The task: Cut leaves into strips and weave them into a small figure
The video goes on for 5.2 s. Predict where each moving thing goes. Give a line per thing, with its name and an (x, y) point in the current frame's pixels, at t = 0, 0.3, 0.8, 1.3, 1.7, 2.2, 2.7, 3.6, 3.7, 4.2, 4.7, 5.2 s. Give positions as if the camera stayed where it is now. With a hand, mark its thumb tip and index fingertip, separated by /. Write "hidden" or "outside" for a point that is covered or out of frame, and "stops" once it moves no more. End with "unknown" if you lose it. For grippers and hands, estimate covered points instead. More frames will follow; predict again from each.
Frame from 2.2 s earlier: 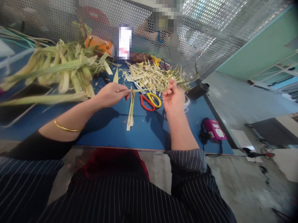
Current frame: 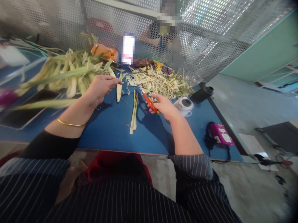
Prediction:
red and yellow scissors: (148, 100) (150, 96) (148, 100) (152, 97) (150, 95) (154, 97) (162, 90) (160, 92) (161, 92) (152, 102) (153, 110) (153, 110)
long pale leaf strip: (117, 82) (118, 80) (125, 89) (125, 88) (121, 99) (129, 89) (133, 89) (137, 100) (138, 100) (134, 88) (142, 97) (137, 99)
left hand: (121, 80)/(123, 85) (121, 80)/(122, 84) (128, 89)/(128, 93) (126, 86)/(127, 91) (117, 71)/(115, 69) (115, 72)/(115, 70) (119, 76)/(114, 62) (133, 105)/(133, 103) (133, 105)/(134, 103) (134, 93)/(130, 95) (142, 100)/(140, 104) (135, 95)/(134, 98)
right hand: (150, 105)/(150, 96) (153, 92)/(145, 96) (146, 97)/(143, 99) (146, 95)/(147, 97) (144, 97)/(146, 93) (146, 96)/(149, 93) (151, 92)/(158, 86) (149, 94)/(156, 88) (151, 93)/(157, 87) (155, 106)/(156, 103) (142, 98)/(144, 102) (142, 98)/(141, 105)

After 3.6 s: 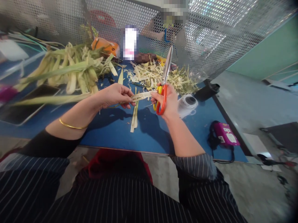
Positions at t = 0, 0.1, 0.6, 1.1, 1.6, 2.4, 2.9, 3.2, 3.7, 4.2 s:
red and yellow scissors: (163, 89) (164, 89) (155, 99) (155, 107) stops
long pale leaf strip: (139, 97) (140, 97) (136, 84) (144, 94) (138, 96) (130, 86) (143, 97) (142, 96) stops
left hand: (134, 102)/(135, 100) (135, 102)/(135, 100) (136, 90)/(132, 92) (144, 97)/(141, 101) (137, 91)/(135, 95) (132, 90)/(130, 90) (143, 100)/(141, 103) (140, 97)/(140, 103) (135, 91)/(131, 99) (138, 97)/(137, 100)
right hand: (151, 91)/(159, 84) (153, 90)/(160, 84) (157, 103)/(158, 101) (144, 95)/(146, 99) (143, 95)/(143, 102) (180, 78)/(176, 82) (145, 92)/(146, 96) (148, 91)/(148, 93) (148, 92)/(149, 93) (157, 90)/(155, 94)

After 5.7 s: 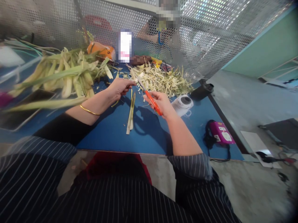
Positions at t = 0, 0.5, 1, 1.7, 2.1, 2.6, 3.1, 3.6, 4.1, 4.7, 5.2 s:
red and yellow scissors: (150, 98) (147, 102) (149, 105) stops
long pale leaf strip: (134, 83) (135, 85) (143, 95) (135, 94) (141, 88) (136, 92) (135, 95) (127, 83) (128, 97) (133, 95) (132, 96)
narrow green leaf strip: (130, 116) (130, 116) (130, 116) (130, 116) (130, 116) (130, 116) (130, 116) (129, 119) (148, 98) (132, 80) (131, 83)
left hand: (136, 83)/(135, 85) (138, 84)/(137, 86) (141, 97)/(137, 101) (123, 77)/(118, 79) (141, 84)/(142, 86) (135, 87)/(135, 87) (137, 89)/(133, 88) (129, 84)/(127, 85) (133, 92)/(134, 92) (135, 87)/(137, 88) (134, 83)/(137, 85)
right hand: (143, 96)/(145, 99) (148, 102)/(151, 100) (153, 91)/(152, 96) (146, 102)/(149, 107) (143, 97)/(146, 101) (140, 100)/(139, 102) (132, 108)/(134, 110) (133, 123)/(131, 125) (144, 100)/(141, 101) (139, 98)/(138, 102) (133, 105)/(135, 108)

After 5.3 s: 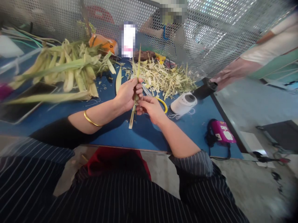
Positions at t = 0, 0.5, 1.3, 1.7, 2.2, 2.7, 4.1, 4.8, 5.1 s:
long pale leaf strip: (136, 91) (136, 84) (126, 79) (129, 81) (136, 89) (138, 86) (133, 71) (135, 85) (133, 82)
narrow green leaf strip: (138, 76) (136, 73) (125, 71) (129, 73) (136, 76) hidden hidden hidden hidden
narrow green leaf strip: (132, 117) (132, 117) (133, 111) (142, 98) (138, 94) (139, 77) hidden hidden hidden
thin green stem: (134, 97) (134, 97) (134, 97) (134, 97) (134, 97) hidden (136, 99) (137, 86) (135, 85)
left hand: (139, 79)/(141, 81) (140, 79)/(139, 85) (131, 72)/(128, 76) (135, 80)/(133, 82) (139, 83)/(141, 83) (141, 80)/(140, 85) (137, 74)/(138, 80) (139, 73)/(140, 74) (134, 69)/(137, 70)
right hand: (136, 100)/(138, 104) (135, 101)/(137, 109) (128, 118)/(136, 120) (143, 103)/(143, 107) (138, 98)/(141, 101) (134, 99)/(136, 108) (140, 108)/(141, 110) (145, 92)/(142, 97) (137, 103)/(136, 104)

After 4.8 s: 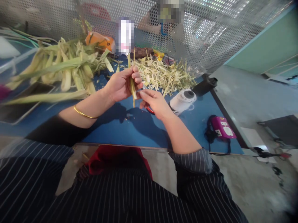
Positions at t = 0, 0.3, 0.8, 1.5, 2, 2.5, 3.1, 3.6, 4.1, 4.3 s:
long pale leaf strip: (132, 82) (130, 80) (133, 82) (133, 73) (130, 80) (145, 84) (142, 89) stops
thin green stem: (134, 84) (132, 82) (135, 93) hidden hidden hidden hidden hidden hidden hidden
left hand: (136, 70)/(137, 71) (131, 66)/(133, 66) (137, 71)/(138, 72) (139, 74)/(136, 80) (134, 71)/(133, 74) (150, 86)/(144, 95) (145, 91)/(143, 98) (144, 91)/(141, 98) (142, 94)/(142, 98) (143, 94)/(141, 99)
right hand: (143, 89)/(140, 94) (135, 100)/(135, 101) (137, 99)/(138, 102) (132, 98)/(136, 109) (130, 103)/(133, 111) (150, 84)/(148, 82) (150, 86)/(152, 87) (147, 89)/(147, 90) (147, 92)/(146, 93) (148, 92)/(147, 95)

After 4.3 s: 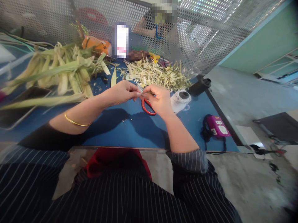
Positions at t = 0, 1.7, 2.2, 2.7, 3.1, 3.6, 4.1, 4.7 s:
long pale leaf strip: (138, 93) (128, 89) (123, 90) (122, 91) (122, 91) (126, 106) (114, 112) (111, 104)
white thread: hidden (169, 114) (169, 114) (169, 112) (196, 96) (171, 131) (139, 117) (131, 97)
left hand: (139, 96)/(138, 101) (131, 90)/(132, 95) (124, 90)/(127, 94) (125, 92)/(127, 96) (125, 93)/(127, 96) (133, 106)/(133, 109) (130, 105)/(130, 111) (126, 95)/(125, 98)

